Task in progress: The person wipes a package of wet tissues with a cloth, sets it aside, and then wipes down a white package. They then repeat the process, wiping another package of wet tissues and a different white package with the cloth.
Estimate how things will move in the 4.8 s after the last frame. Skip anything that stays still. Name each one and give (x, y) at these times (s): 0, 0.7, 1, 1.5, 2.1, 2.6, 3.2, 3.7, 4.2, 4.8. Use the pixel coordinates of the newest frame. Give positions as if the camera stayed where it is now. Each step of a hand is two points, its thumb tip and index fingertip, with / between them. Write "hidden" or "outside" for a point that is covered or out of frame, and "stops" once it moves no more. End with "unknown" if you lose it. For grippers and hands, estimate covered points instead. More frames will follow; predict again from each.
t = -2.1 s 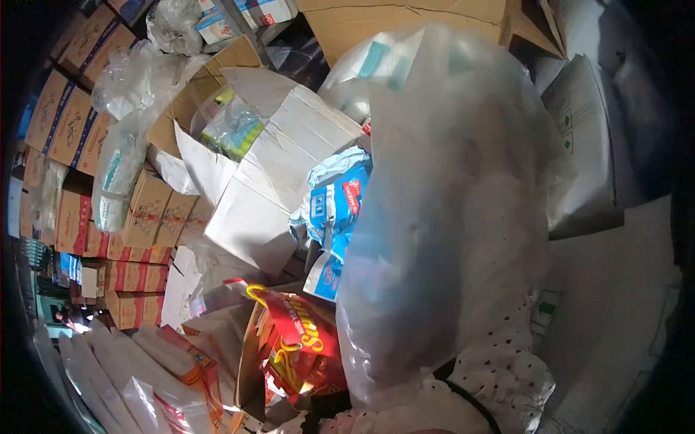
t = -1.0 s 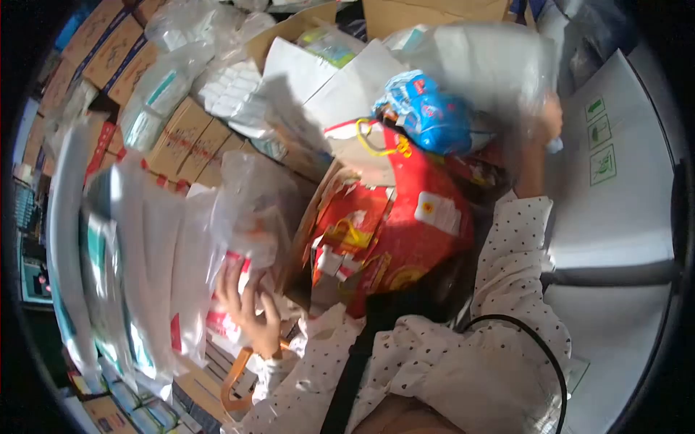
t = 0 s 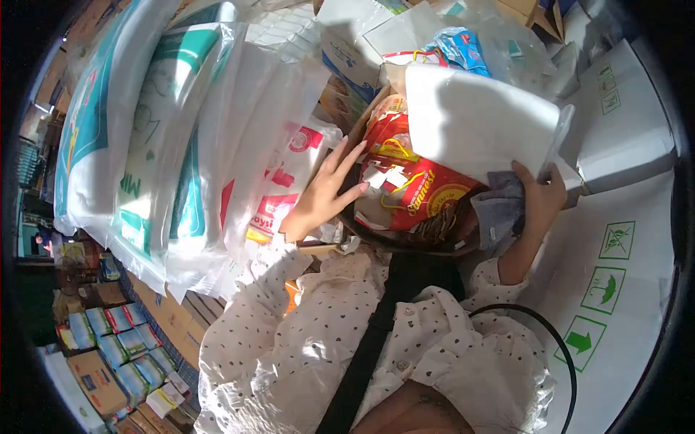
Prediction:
white and teal tissue package: (483, 125) (447, 166) (450, 171) (451, 169) (448, 170) (431, 177) (426, 182) stops
blue-gray cloth: (501, 212) (472, 224) (473, 226) (479, 221) (483, 219) (475, 209) (450, 179) (440, 161) (434, 177) (401, 159)
left hand: (365, 184)/(359, 142) (356, 184)/(363, 158) (349, 183)/(355, 161) (355, 185)/(361, 167) (369, 167)/(365, 150) (390, 182)/(394, 179) (384, 186)/(389, 185) (389, 196)/(388, 186) (393, 207)/(391, 183) (387, 207)/(386, 186)
right hand: (517, 164)/(540, 165) (477, 195)/(485, 197) (478, 201)/(487, 200) (483, 194)/(490, 196) (485, 189)/(487, 188) (479, 176)/(491, 173) (430, 182)/(421, 160) (426, 162)/(421, 142) (425, 194)/(417, 176) (395, 168)/(386, 152)

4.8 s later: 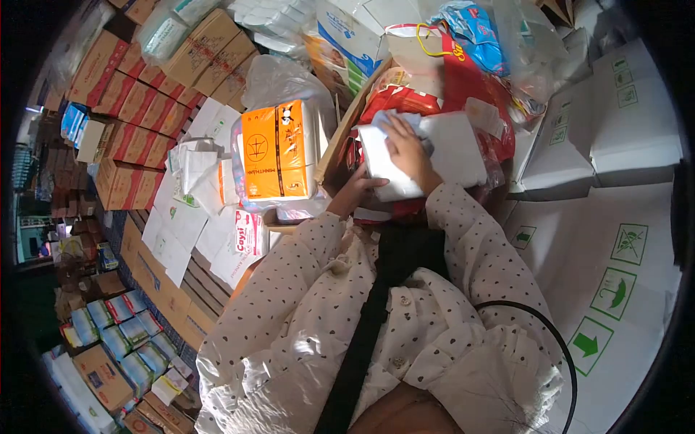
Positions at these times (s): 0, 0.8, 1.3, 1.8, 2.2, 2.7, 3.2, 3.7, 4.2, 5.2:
white and teal tissue package: (424, 155) (421, 155) (422, 153) (423, 150) (419, 154) (418, 152) (427, 147) (425, 170) (429, 179) (428, 180)
blue-gray cloth: (400, 130) (460, 128) (401, 166) (388, 135) (417, 181) (433, 125) (392, 109) (423, 140) (474, 156) (433, 154)
left hand: (384, 183)/(383, 160) (385, 178)/(384, 157) (371, 169)/(378, 159) (363, 158)/(374, 156) (362, 160)/(375, 157) (373, 165)/(375, 156) (380, 170)/(372, 141) (387, 166)/(377, 132) (395, 181)/(386, 143) (397, 186)/(381, 155)
right hand: (392, 141)/(383, 123) (446, 131)/(446, 112) (396, 184)/(386, 173) (377, 148)/(370, 134) (402, 203)/(400, 193) (410, 124)/(410, 111) (367, 124)/(366, 100) (404, 142)/(405, 125) (453, 138)/(458, 131) (402, 167)/(397, 154)

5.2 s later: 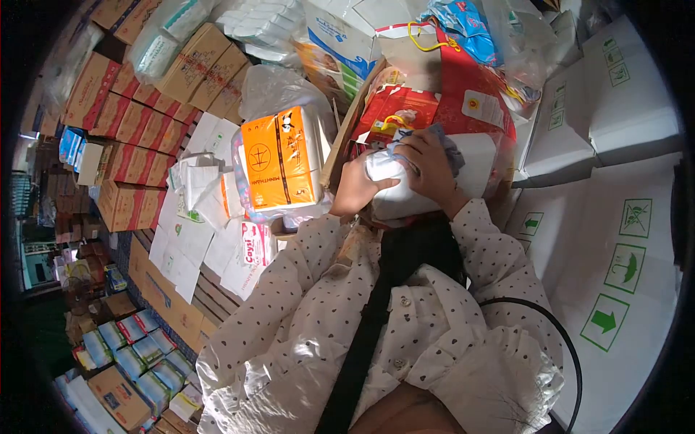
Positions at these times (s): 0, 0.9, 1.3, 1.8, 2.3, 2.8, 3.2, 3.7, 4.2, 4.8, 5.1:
white and teal tissue package: (430, 174) (428, 175) (428, 175) (432, 173) (437, 166) (435, 147) (416, 152) (415, 149) (426, 155) (440, 144) (432, 151)
blue-gray cloth: (432, 146) (437, 147) (436, 149) (424, 148) (409, 138) (386, 133) (422, 126) (417, 124) (449, 130) (399, 140) (426, 133)
left hand: (400, 182)/(381, 153) (399, 180)/(385, 151) (396, 181)/(381, 153) (397, 174)/(385, 151) (405, 168)/(393, 140) (381, 173)/(368, 148) (383, 181)/(365, 159) (385, 172)/(367, 148) (390, 184)/(378, 157) (390, 173)/(378, 149) (396, 178)/(385, 155)
right hand: (402, 163)/(397, 150) (410, 160)/(404, 150) (415, 163)/(407, 155) (409, 162)/(399, 149) (396, 158)/(388, 142) (375, 165)/(365, 145) (408, 143)/(405, 127) (400, 132)/(398, 117) (438, 127)/(438, 118) (379, 149)/(378, 136) (412, 142)/(411, 130)

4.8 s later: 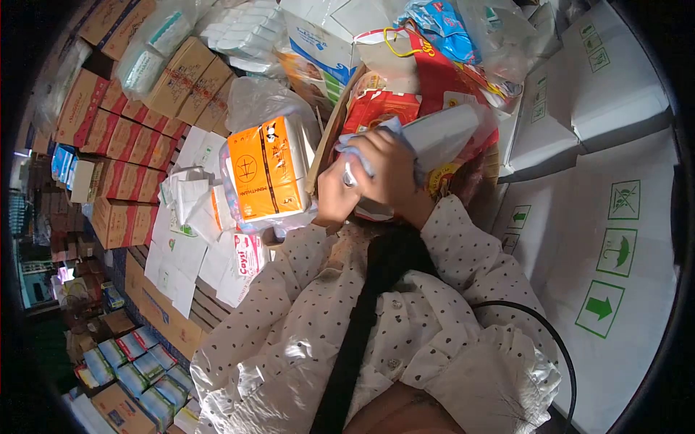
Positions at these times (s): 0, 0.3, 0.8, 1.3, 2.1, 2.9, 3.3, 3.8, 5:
white and teal tissue package: (418, 144) (411, 152) (399, 158) (411, 149) (401, 155) (398, 159) (398, 153) (391, 169) (377, 164)
blue-gray cloth: (376, 143) (403, 134) (446, 123) (367, 139) (389, 140) (431, 125) (376, 143) (436, 132) (431, 144)
left hand: (371, 176)/(358, 154) (377, 182)/(365, 159) (370, 184)/(354, 161) (362, 175)/(350, 153) (375, 193)/(352, 162) (368, 190)/(353, 161) (364, 189)/(350, 161) (363, 199)/(352, 168) (339, 185)/(327, 166)
right hand: (357, 154)/(355, 141) (390, 144)/(389, 133) (431, 110)/(429, 100) (358, 163)/(355, 146) (372, 157)/(371, 142) (417, 114)/(419, 104) (364, 161)/(359, 148) (428, 123)/(425, 111) (420, 134)/(422, 121)

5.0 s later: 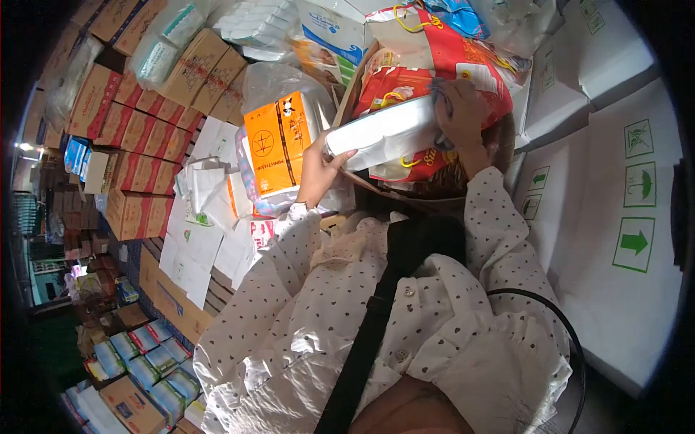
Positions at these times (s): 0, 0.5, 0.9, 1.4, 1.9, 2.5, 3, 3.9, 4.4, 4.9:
white and teal tissue package: (393, 130) (404, 125) (388, 131) (401, 125) (392, 130) (401, 146) (383, 131) (366, 140) stops
blue-gray cloth: (447, 109) (353, 126) (429, 103) (363, 121) (402, 107) (456, 116) (471, 118) (414, 124) (328, 152) (386, 124)
left hand: (354, 152)/(341, 133) (351, 155)/(339, 137) (355, 156)/(342, 140) (352, 158)/(342, 142) (355, 160)/(342, 144) (328, 152)/(362, 163) (327, 167)/(336, 158) (343, 182)/(341, 162) (337, 184)/(335, 166) (344, 179)/(338, 158)
right hand: (435, 98)/(436, 85) (342, 146)/(335, 127) (422, 103)/(420, 86) (350, 138)/(348, 122) (399, 122)/(386, 103) (459, 107)/(455, 97) (497, 98)/(486, 89) (409, 117)/(403, 96) (316, 166)/(299, 147) (376, 112)/(364, 91)

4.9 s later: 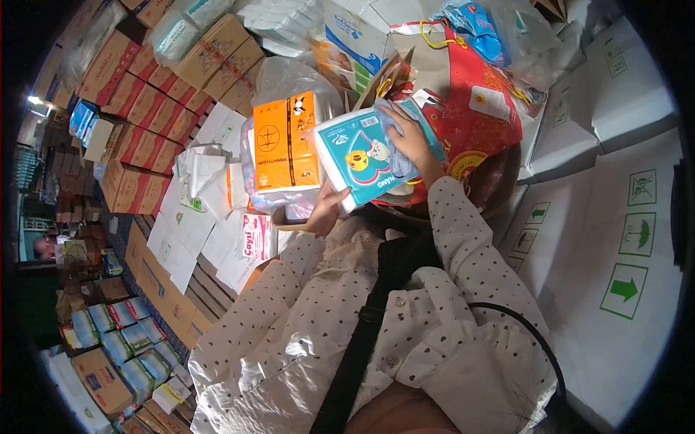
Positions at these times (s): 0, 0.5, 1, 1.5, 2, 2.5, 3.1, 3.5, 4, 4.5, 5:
white and teal tissue package: (377, 150) (375, 150) (381, 146) (376, 149) (378, 151) (376, 149) (377, 150) (373, 151) (378, 149) (374, 101) (398, 113)
blue-gray cloth: (399, 141) (416, 129) (350, 154) (425, 140) (375, 158) (417, 133) (432, 141) (401, 137) (376, 172) (460, 93) (393, 104)
left hand: (350, 190)/(345, 167) (349, 189)/(346, 167) (343, 190)/(342, 169) (349, 187)/(346, 167) (348, 189)/(345, 168) (350, 187)/(345, 166) (350, 187)/(344, 168) (350, 186)/(346, 168) (350, 184)/(344, 162) (369, 151)/(333, 91) (386, 155)/(367, 124)
right hand: (390, 128)/(382, 104) (402, 124)/(399, 104) (342, 167)/(318, 150) (419, 123)/(418, 105) (366, 172)/(348, 156) (401, 124)/(398, 105) (421, 124)/(415, 105) (384, 132)/(373, 111) (379, 147)/(363, 147) (492, 70)/(479, 58) (389, 123)/(382, 107)

